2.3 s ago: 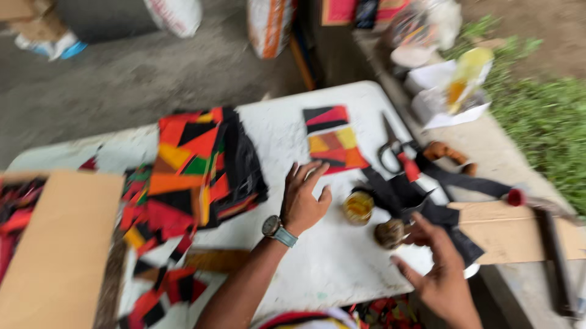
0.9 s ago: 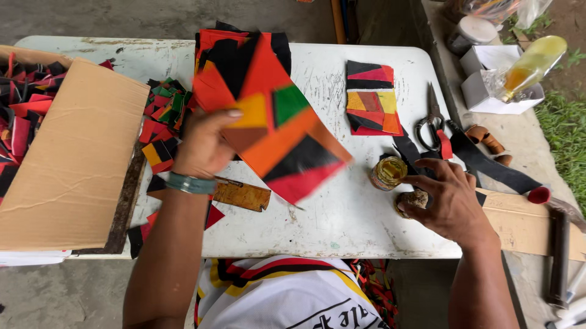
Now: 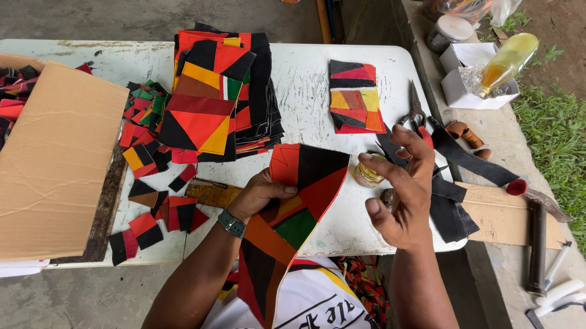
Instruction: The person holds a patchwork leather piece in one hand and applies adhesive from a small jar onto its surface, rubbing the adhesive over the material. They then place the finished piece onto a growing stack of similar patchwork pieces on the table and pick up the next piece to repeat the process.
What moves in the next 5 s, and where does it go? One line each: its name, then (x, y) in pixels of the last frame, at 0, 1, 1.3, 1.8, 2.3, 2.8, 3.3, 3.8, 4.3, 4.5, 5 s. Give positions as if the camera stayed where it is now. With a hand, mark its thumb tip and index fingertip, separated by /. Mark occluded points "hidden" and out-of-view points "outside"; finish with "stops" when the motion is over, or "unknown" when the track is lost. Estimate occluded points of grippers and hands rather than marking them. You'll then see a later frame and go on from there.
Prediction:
patchwork leather piece with orange band and green patch: (286, 222) (285, 232) (304, 218) (307, 214) (309, 210) (310, 217) (309, 214) (296, 209) (304, 205) (312, 207) (310, 207)
left hand: (292, 190)/(299, 177) (280, 203)/(292, 184) (298, 200)/(304, 189) (306, 194)/(314, 184) (319, 181)/(319, 185) (325, 187)/(331, 184) (323, 186)/(331, 179) (303, 182)/(310, 176) (313, 181)/(321, 174) (324, 182)/(333, 176) (324, 181)/(334, 175)
right hand: (363, 203)/(362, 162) (389, 195)/(393, 165) (378, 195)/(382, 171) (383, 195)/(386, 169) (406, 217)/(408, 178) (392, 217)/(393, 180) (375, 218)/(377, 183) (382, 195)/(385, 170) (400, 211)/(396, 186) (392, 220)/(393, 177) (377, 220)/(373, 187)

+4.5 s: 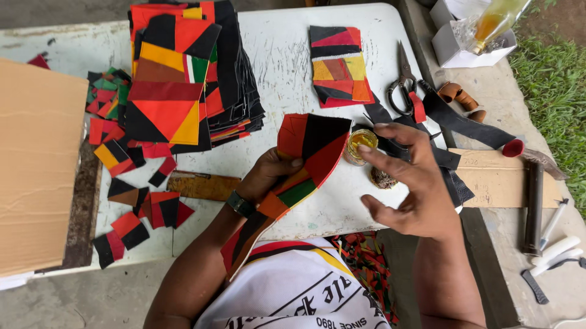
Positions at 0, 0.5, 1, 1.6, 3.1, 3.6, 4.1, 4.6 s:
patchwork leather piece with orange band and green patch: (288, 190) (286, 190) (285, 189) (275, 190) (285, 188) (295, 175) (279, 157) (283, 143)
left hand: (298, 163)/(307, 155) (298, 161)/(308, 155) (295, 162)/(306, 155) (281, 161)/(290, 152) (293, 157)/(302, 150) (290, 142)/(295, 136) (277, 178)/(283, 156) (284, 161)/(291, 147)
right hand: (365, 200)/(362, 154) (350, 200)/(341, 167) (337, 207)/(327, 178) (356, 173)/(357, 149) (338, 207)/(330, 172) (339, 198)/(372, 133) (365, 175)/(371, 135) (367, 174)/(362, 147)

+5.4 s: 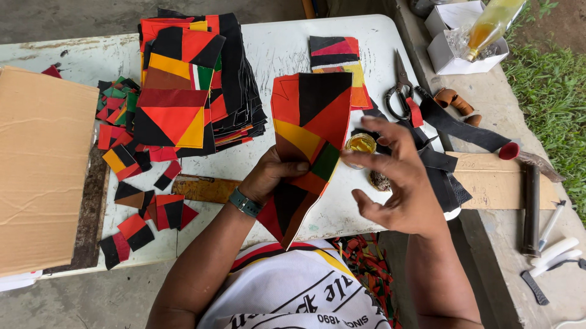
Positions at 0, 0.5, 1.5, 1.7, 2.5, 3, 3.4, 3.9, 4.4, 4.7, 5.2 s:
patchwork leather piece with orange band and green patch: (309, 155) (302, 148) (299, 141) (298, 140) (297, 141) (295, 134) (305, 129) (292, 128) (287, 123) (283, 117) (292, 121)
left hand: (305, 166)/(314, 152) (303, 160)/(310, 146) (300, 155)/(307, 141) (299, 154)/(306, 140) (300, 155)/(307, 139) (296, 149)/(302, 136) (294, 161)/(304, 138) (304, 169)/(301, 142) (296, 166)/(293, 136) (299, 159)/(303, 138) (305, 164)/(311, 144)
right hand: (363, 198)/(350, 166) (343, 206)/(334, 173) (334, 198)/(329, 165) (339, 199)/(324, 178) (344, 181)/(336, 150) (334, 199)/(318, 180) (337, 186)/(369, 124) (350, 196)/(361, 153) (352, 176)/(357, 149) (373, 184)/(371, 157) (353, 209)/(341, 176)

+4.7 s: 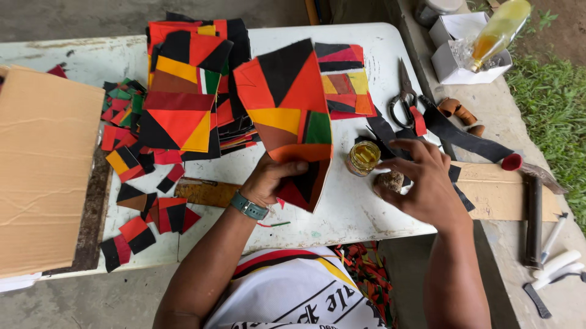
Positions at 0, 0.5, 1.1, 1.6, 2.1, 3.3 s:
patchwork leather piece with orange band and green patch: (288, 123) (297, 128) (283, 122) (283, 124) (270, 120) (266, 113)
left hand: (303, 165)/(307, 145) (309, 171)/(315, 151) (301, 166)/(305, 147) (303, 165)/(307, 145) (299, 155)/(310, 143) (292, 151)/(297, 134)
right hand: (376, 192)/(375, 165) (357, 218)/(347, 185) (376, 179)/(376, 159) (369, 176)/(367, 156) (348, 225)/(331, 161) (339, 220)/(338, 173)

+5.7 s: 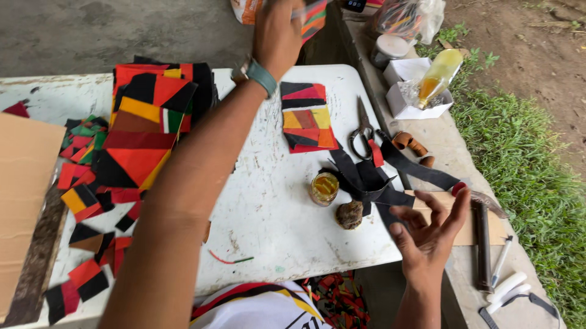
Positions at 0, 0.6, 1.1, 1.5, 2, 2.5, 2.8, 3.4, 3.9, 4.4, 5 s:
patchwork leather piece with orange band and green patch: (311, 18) (305, 105) (297, 115) stops
patchwork leather piece with maroon band and white stripe: (146, 133) (146, 133) (146, 133) (151, 128) (182, 194) (260, 235) (251, 229) (256, 227) (257, 228) stops
left hand: (303, 18)/(302, 17) (311, 123)/(314, 123) (299, 166)/(298, 156) (234, 225)/(236, 213) (128, 213)/(189, 199) (248, 215)/(253, 209) (238, 210)/(244, 199) (259, 221)/(266, 205) stops
right hand: (391, 225)/(465, 191) (391, 238)/(445, 207) (337, 227)/(381, 191) (161, 205)/(127, 157) (218, 237)/(192, 197) (325, 220)/(325, 192) (324, 220)/(323, 192) (319, 242)/(317, 201) (307, 246)/(299, 212) (307, 242)/(297, 211) (296, 245)/(287, 214)

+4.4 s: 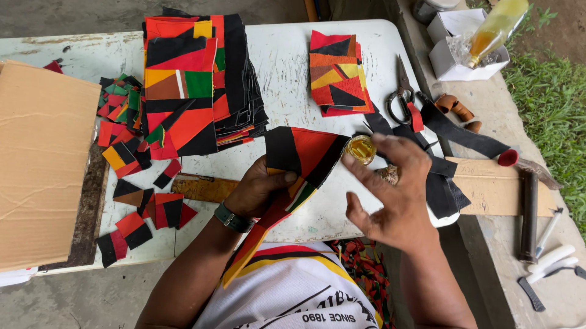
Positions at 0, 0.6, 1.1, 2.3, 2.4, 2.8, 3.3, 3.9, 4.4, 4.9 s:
patchwork leather piece with maroon band and white stripe: (288, 190) (290, 190) (284, 211) (309, 156) (308, 155) (306, 154) (304, 149) (280, 165) (296, 154) (295, 151)
left hand: (293, 176)/(301, 162) (292, 174)/(299, 158) (264, 191)/(277, 164) (308, 171)/(314, 160) (309, 170)/(313, 157) (307, 171)/(311, 155) (305, 166)/(308, 150) (288, 191)/(289, 174) (301, 175)/(306, 159) (301, 173)/(305, 156)
right hand: (349, 196)/(343, 163) (336, 200)/(332, 166) (367, 185)/(370, 155) (354, 197)/(351, 156) (355, 199)/(350, 161) (351, 187)/(347, 154) (333, 202)/(323, 173) (369, 170)/(365, 151) (354, 186)/(356, 149) (345, 198)/(340, 160)

